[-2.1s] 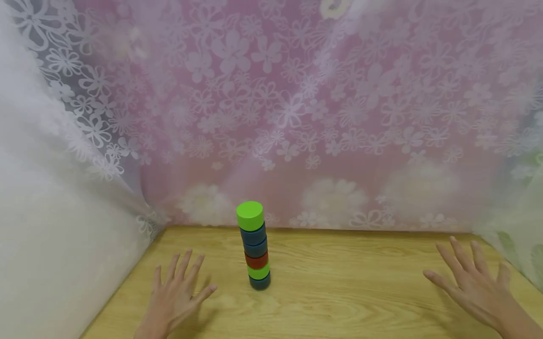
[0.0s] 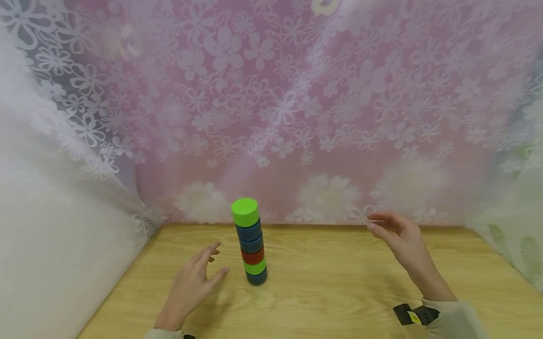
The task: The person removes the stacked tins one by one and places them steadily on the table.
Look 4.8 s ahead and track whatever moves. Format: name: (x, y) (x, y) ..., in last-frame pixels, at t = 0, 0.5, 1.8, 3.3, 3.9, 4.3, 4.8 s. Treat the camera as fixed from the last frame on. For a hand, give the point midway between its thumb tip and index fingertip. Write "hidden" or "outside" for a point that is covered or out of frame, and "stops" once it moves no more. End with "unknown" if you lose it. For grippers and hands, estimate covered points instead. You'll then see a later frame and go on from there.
left hand: (232, 254) (236, 249) (249, 238) (254, 233) stops
right hand: (372, 220) (357, 219) (333, 214) (305, 217) (291, 216) (278, 214) (263, 213)

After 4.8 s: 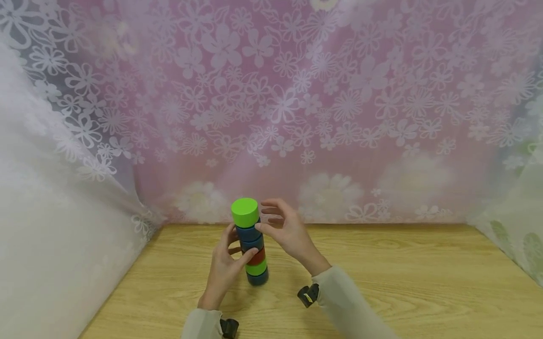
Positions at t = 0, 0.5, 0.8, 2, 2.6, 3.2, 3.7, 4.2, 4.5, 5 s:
lime green round tin: (245, 212) (245, 212) (246, 213) (249, 212) (259, 211) (268, 213) (280, 217) (289, 224) (293, 227) (301, 237)
right hand: (264, 213) (255, 211) (251, 214) (253, 214) (264, 214) (273, 216) (284, 220) (293, 227) (297, 229) (304, 239)

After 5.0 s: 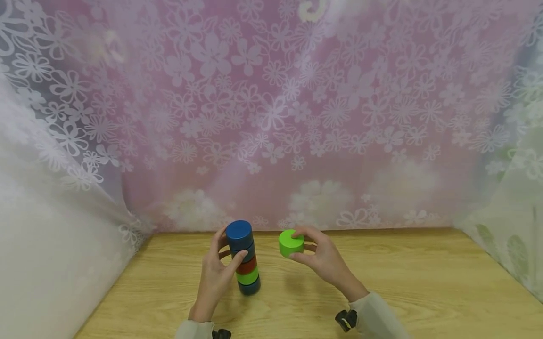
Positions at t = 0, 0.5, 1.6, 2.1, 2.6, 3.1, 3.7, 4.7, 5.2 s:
lime green round tin: (292, 243) (294, 249) (292, 262) (291, 267) (291, 273) (292, 278) (295, 282) stops
right hand: (295, 245) (298, 252) (297, 265) (295, 271) (295, 276) (298, 281) (296, 278) (285, 242) (277, 237)

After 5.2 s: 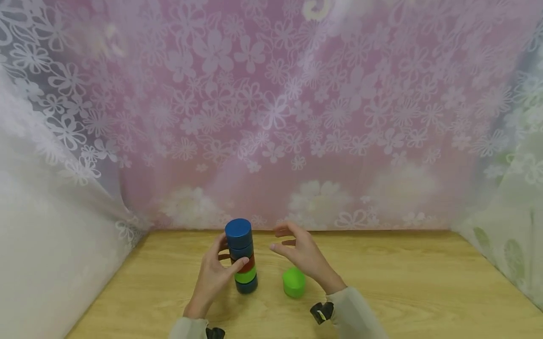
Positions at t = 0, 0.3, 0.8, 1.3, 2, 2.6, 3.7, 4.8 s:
dark blue round tin: (238, 233) (238, 233) (238, 233) (238, 233) (238, 233) (238, 233) (240, 232) (252, 231)
right hand: (276, 237) (272, 233) (266, 229) (259, 222) (250, 226) (245, 230) (245, 232) (258, 232)

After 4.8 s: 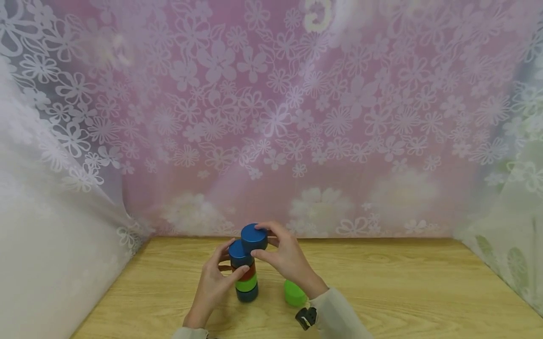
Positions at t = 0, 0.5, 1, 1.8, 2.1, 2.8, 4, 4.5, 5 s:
dark blue round tin: (254, 237) (261, 238) (269, 241) (277, 244) (281, 246) (289, 250) (308, 255) (312, 258) (318, 260)
right hand: (259, 238) (266, 240) (273, 242) (282, 244) (284, 246) (293, 249) (311, 255) (314, 259) (321, 262)

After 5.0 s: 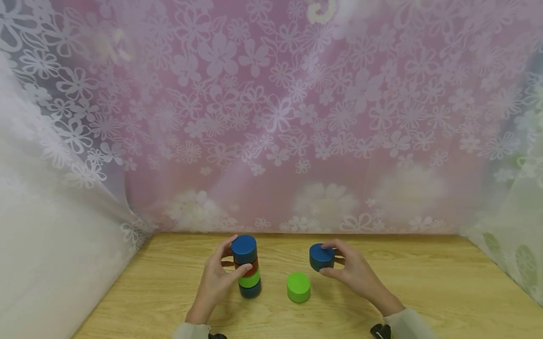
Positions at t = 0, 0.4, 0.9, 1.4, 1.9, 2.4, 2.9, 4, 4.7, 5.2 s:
dark blue round tin: (322, 257) (328, 263) (328, 271) (328, 280) (325, 289) stops
left hand: (250, 248) (251, 248) (251, 248) (250, 248) (251, 249) (251, 248) (251, 249) (252, 255) (256, 263) (256, 266)
right hand: (325, 259) (330, 263) (331, 274) (333, 284) (332, 294) (332, 295) (331, 286) (309, 253) (295, 244) (279, 246)

